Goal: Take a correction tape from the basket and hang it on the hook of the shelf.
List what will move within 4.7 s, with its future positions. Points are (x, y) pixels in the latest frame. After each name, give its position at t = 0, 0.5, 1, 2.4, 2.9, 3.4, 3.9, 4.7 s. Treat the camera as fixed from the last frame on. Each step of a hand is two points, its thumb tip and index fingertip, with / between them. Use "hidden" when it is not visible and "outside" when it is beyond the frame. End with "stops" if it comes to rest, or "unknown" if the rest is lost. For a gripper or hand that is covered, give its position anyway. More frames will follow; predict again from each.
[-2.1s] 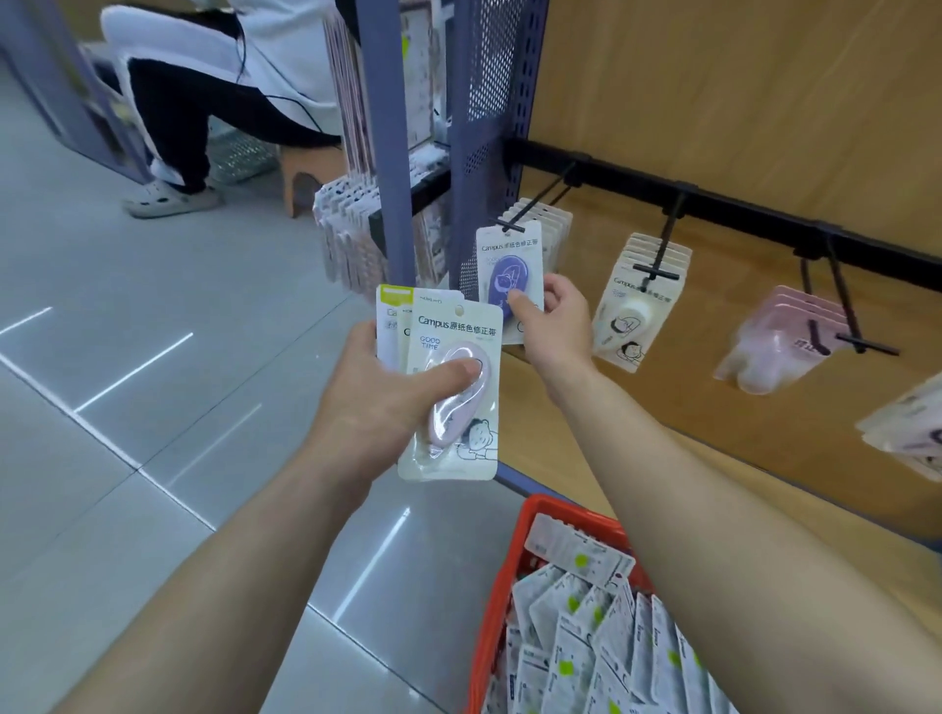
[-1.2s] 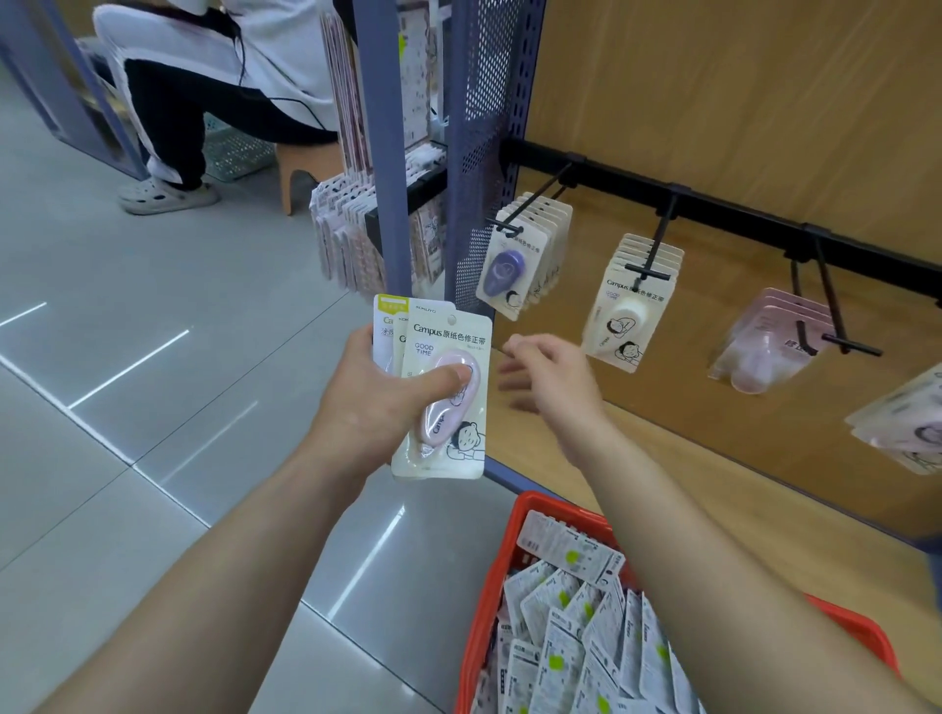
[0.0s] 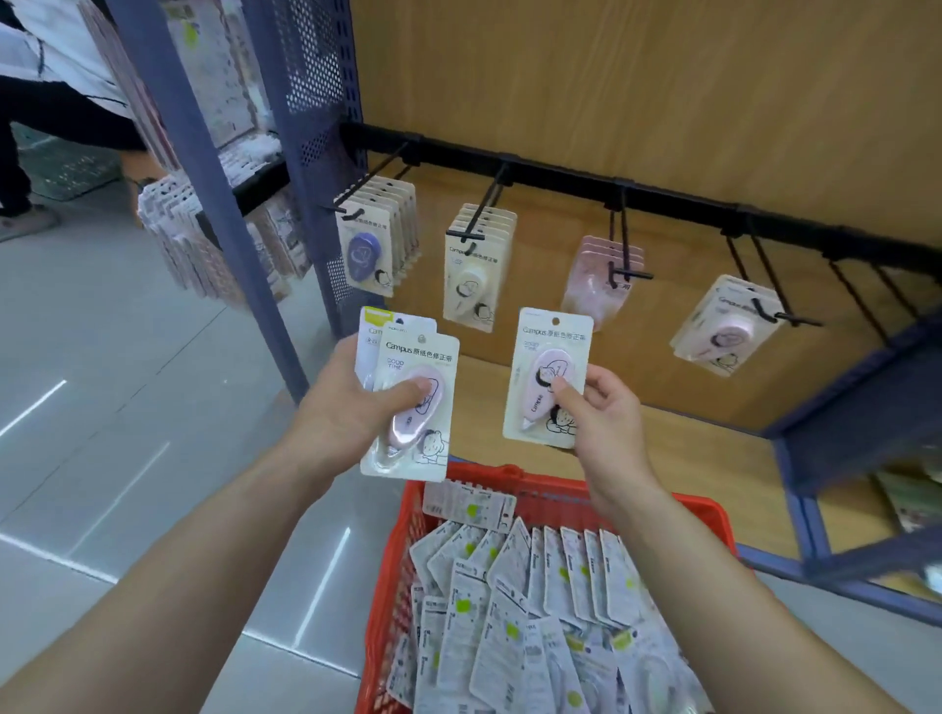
pink correction tape on cream card: (548, 378) (763, 387) (781, 378) (760, 332) hidden hidden hidden hidden
pink correction tape on cream card: (412, 405) (574, 437) (579, 436) (625, 411) (757, 376) (740, 361) (734, 343) (734, 343)
green correction tape pack: (372, 339) (566, 368) (575, 371) (580, 398) (584, 405) (583, 405) (611, 423) (880, 433)
green correction tape pack: hidden hidden hidden hidden (622, 399) (621, 399) (573, 381) (691, 436)
left hand: (430, 380)/(408, 348) (602, 419)/(575, 369) (607, 421)/(583, 370) (584, 395)/(577, 362) (583, 395)/(571, 358) (585, 399)/(569, 355) (606, 429)/(581, 365) (681, 426)/(685, 374)
right hand: (556, 382)/(556, 374) (757, 396)/(756, 374) (776, 386)/(772, 366) (637, 419)/(633, 420) (776, 381)/(763, 372) (757, 362)/(749, 364) (615, 424)/(604, 440) (889, 433)/(887, 420)

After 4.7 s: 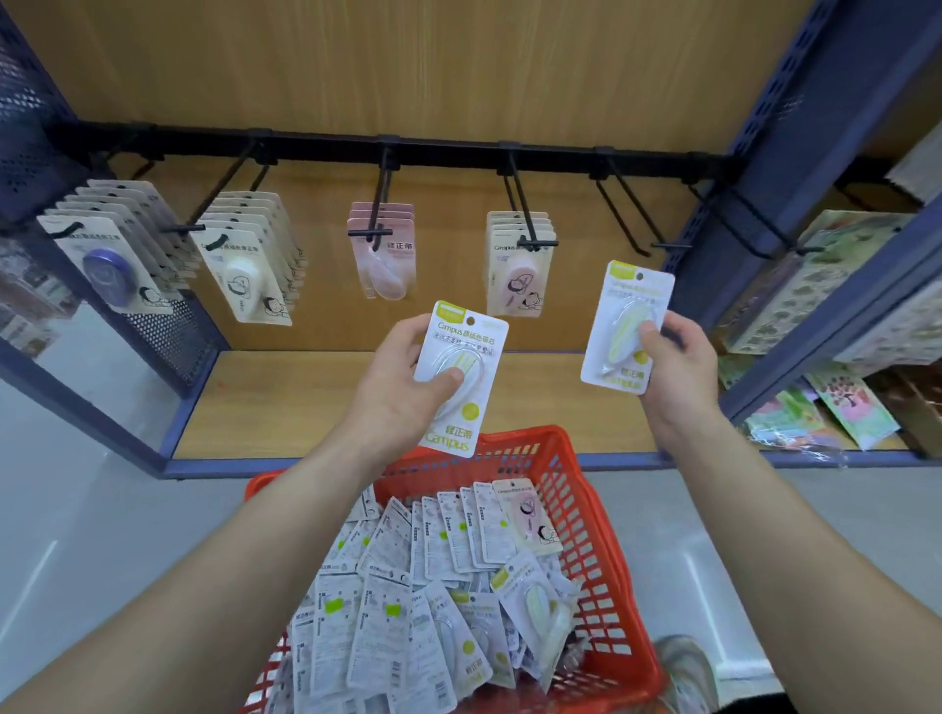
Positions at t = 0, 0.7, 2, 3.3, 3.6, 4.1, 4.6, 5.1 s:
green correction tape pack: (627, 328) (618, 281) (612, 255) hidden hidden hidden hidden hidden
green correction tape pack: (458, 378) (487, 377) (630, 306) (612, 268) stops
correction tape on pink-yellow card: hidden hidden hidden hidden hidden (380, 579) (388, 588) (418, 598)
white correction tape pack: hidden hidden hidden hidden hidden (430, 635) (433, 668) (450, 658)
left hand: (454, 371)/(446, 320) (498, 365)/(484, 325) (494, 380)/(480, 355) (328, 675)/(294, 626) (360, 687)/(326, 635) (414, 688)/(415, 629) (402, 673)/(416, 642) (433, 595)/(391, 565)
right hand: (642, 325)/(640, 315) (623, 283)/(625, 308) (650, 316)/(640, 303) (374, 652)/(396, 592) (389, 646)/(395, 583) (408, 578)/(443, 536) (413, 627)/(435, 581) (450, 600)/(450, 562)

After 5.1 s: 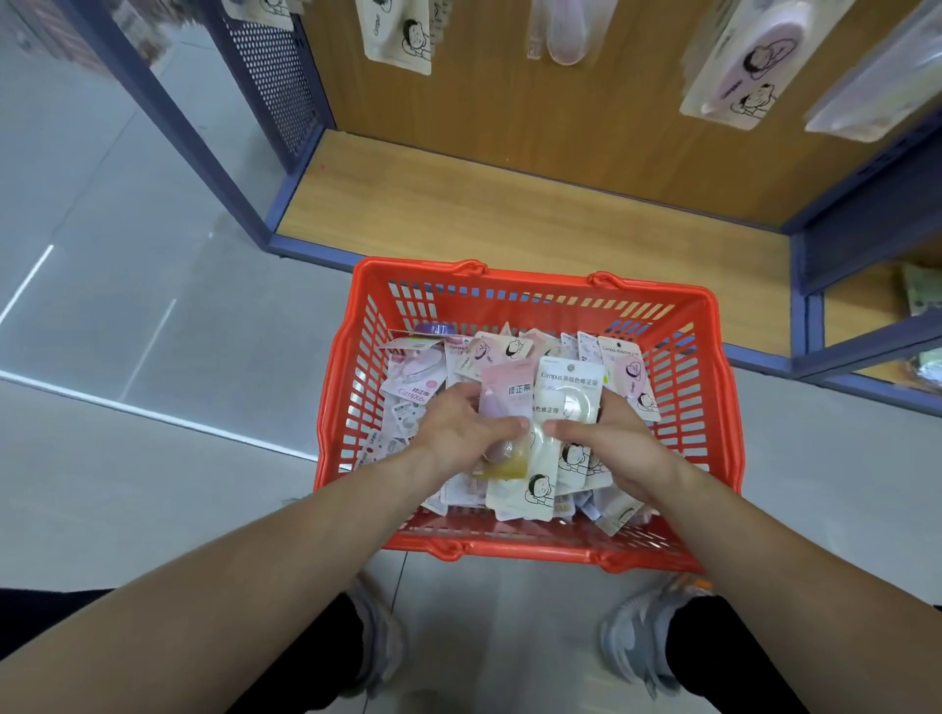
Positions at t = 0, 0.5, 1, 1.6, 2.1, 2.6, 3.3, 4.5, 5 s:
correction tape on pink-yellow card: (506, 420) (556, 391) (535, 373) (598, 355) (587, 327) (595, 283) (579, 52) (579, 0) (579, 0)
white correction tape pack: (530, 478) (615, 521) (625, 481) (587, 463) (536, 355) (488, 287) (355, 105) (375, 131) (386, 110)
white correction tape pack: hidden hidden hidden hidden hidden (479, 410) (348, 269) (348, 274) (379, 264)
left hand: (528, 420)/(484, 384) (593, 421)/(566, 379) (539, 399)/(560, 370) (606, 339)/(589, 287) (583, 317)/(518, 277) (521, 257)/(472, 229) (379, 86)/(335, 42) (401, 121)/(362, 75) (415, 78)/(365, 54)
right hand: (543, 430)/(547, 397) (619, 376)/(626, 328) (639, 406)/(634, 360) (616, 340)/(595, 311) (580, 330)/(562, 307) (589, 297)/(591, 263) (585, 37)/(573, 43) (576, 31)/(633, 66) (400, 158)/(438, 155)

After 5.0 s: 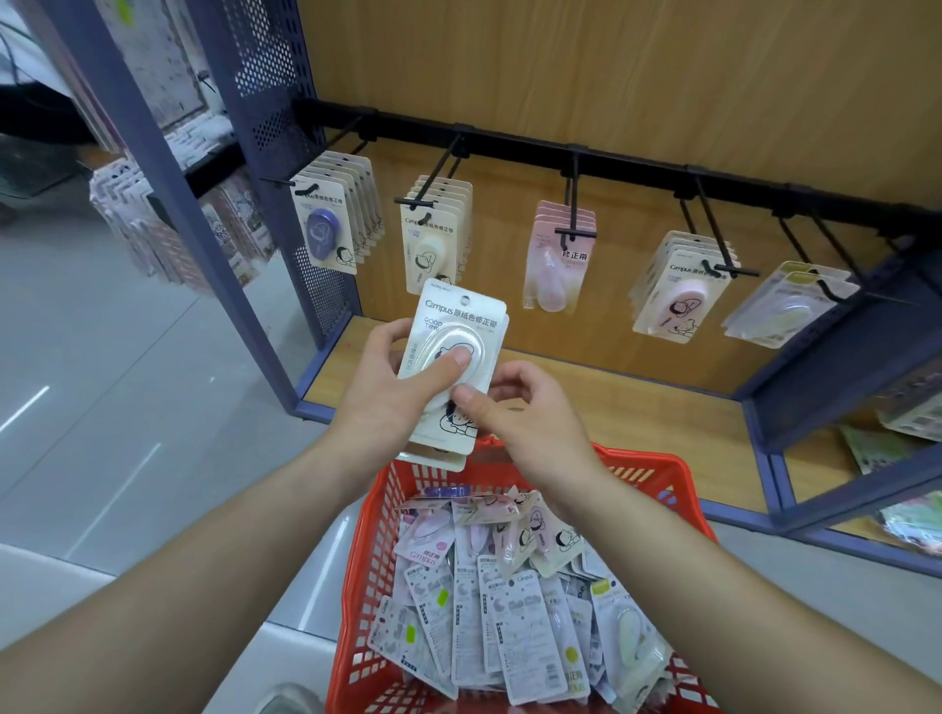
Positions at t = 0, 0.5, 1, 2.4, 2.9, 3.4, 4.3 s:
white correction tape pack: (450, 368) (444, 374) (459, 321) (427, 255) (397, 249) hidden hidden
white correction tape pack: (431, 458) (398, 408) (366, 355) (335, 345) (348, 334) (427, 288) (431, 258)
white correction tape pack: hidden (406, 460) (329, 346) (296, 335) (304, 330) (321, 350) (322, 346)
left hand: (467, 348)/(428, 320) (429, 351)/(395, 323) (370, 348)/(331, 304) (336, 343)/(298, 298) (355, 340)/(300, 292) (321, 332)/(287, 288) (322, 332)/(298, 298)
right hand: (452, 388)/(474, 381) (466, 385)/(476, 389) (475, 343)/(481, 332) (431, 269)/(451, 282) (357, 334)/(364, 352) (427, 294)/(435, 285) (426, 263)/(447, 274)

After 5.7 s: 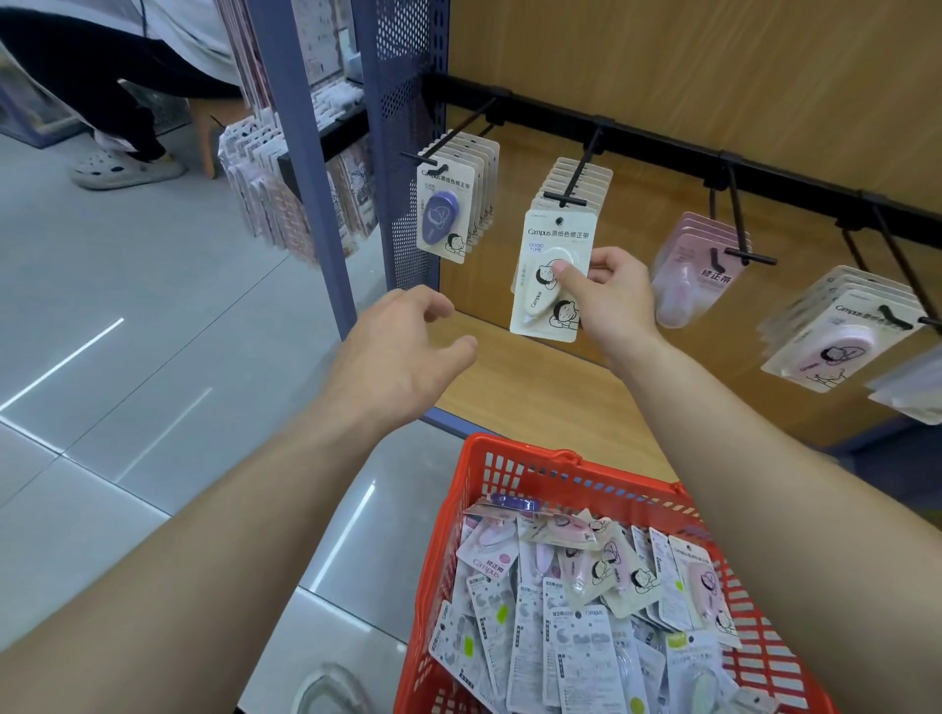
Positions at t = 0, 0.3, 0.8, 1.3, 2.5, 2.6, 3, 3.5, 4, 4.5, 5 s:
white correction tape pack: (552, 275) (548, 260) (531, 265) stops
bunch of cream correction tape packs: (603, 567) (603, 567) (603, 567) (617, 567) (625, 592) (627, 597) (636, 596) (609, 580) (599, 577) stops
pink correction tape on cream card: (705, 590) (705, 590) (705, 590) (705, 590) (705, 590) (705, 590) (705, 590) (701, 575) (663, 589) (649, 590) (655, 586)
left hand: (470, 329)/(448, 298) (469, 338)/(452, 313) (528, 525)/(510, 484) (586, 585)/(565, 523) (633, 593)/(607, 567) (635, 602)/(602, 564) (644, 606)/(628, 573) (630, 590)/(603, 558) (616, 585)/(586, 549) (633, 590)/(595, 542) (622, 584)/(591, 540)
right hand: (552, 263)/(566, 265) (540, 264)/(566, 285) (627, 552)/(646, 559) (642, 550)/(648, 537) (639, 608)/(641, 576) (641, 599)/(639, 574) (646, 598)/(642, 566) (685, 591)/(689, 563) (683, 596)/(698, 591) (663, 596)/(684, 583) (658, 589)/(674, 556)

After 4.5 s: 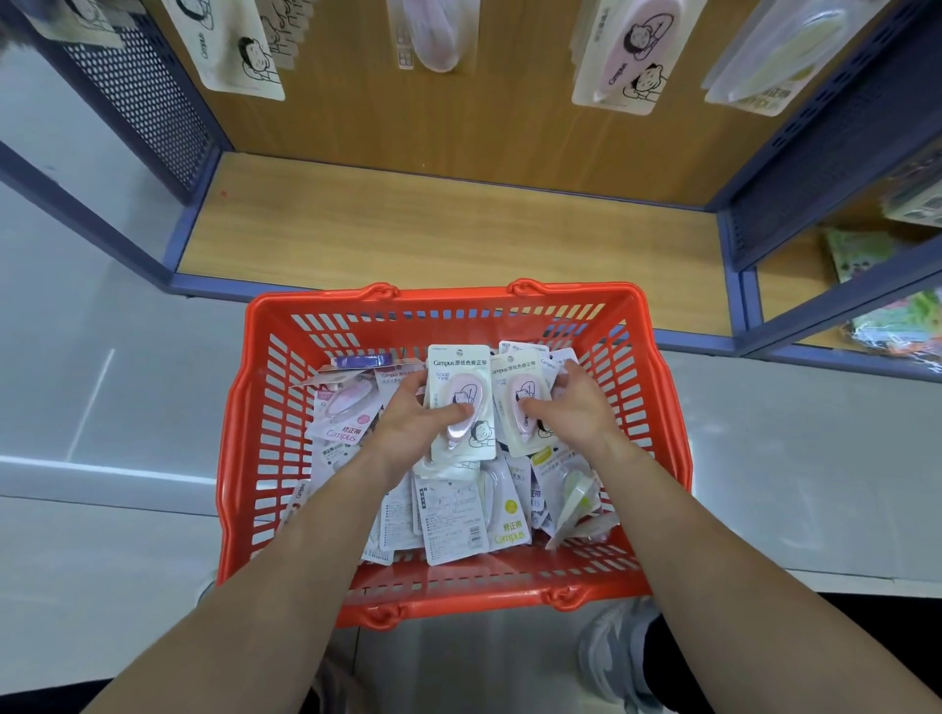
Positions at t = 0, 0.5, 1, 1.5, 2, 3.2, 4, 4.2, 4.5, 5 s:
bunch of cream correction tape packs: (459, 406) (455, 404) (429, 411) (375, 471) (390, 414) (357, 421) (344, 408) (340, 372) (305, 307) (254, 280)
pink correction tape on cream card: (523, 400) (521, 396) (534, 372) (523, 443) (498, 383) (423, 394) (405, 391) (403, 367) (411, 287) (360, 258)
blue-white correction tape pack: (539, 353) (539, 350) (557, 369) (598, 410) (580, 366) (498, 392) (497, 398) (498, 361) (598, 257) (584, 250)
left hand: (479, 409)/(447, 374) (469, 407)/(438, 374) (457, 408)/(396, 346) (415, 455)/(345, 387) (439, 397)/(382, 342) (442, 398)/(374, 334) (440, 393)/(382, 333) (438, 368)/(377, 310) (433, 285)/(346, 227) (411, 257)/(319, 179)
right hand: (523, 404)/(548, 384) (513, 399)/(526, 362) (518, 365)/(516, 321) (556, 427)/(535, 392) (539, 380)/(533, 339) (517, 351)/(460, 337) (466, 409)/(502, 347) (499, 363)/(494, 301) (601, 287)/(605, 246) (600, 256)/(602, 224)

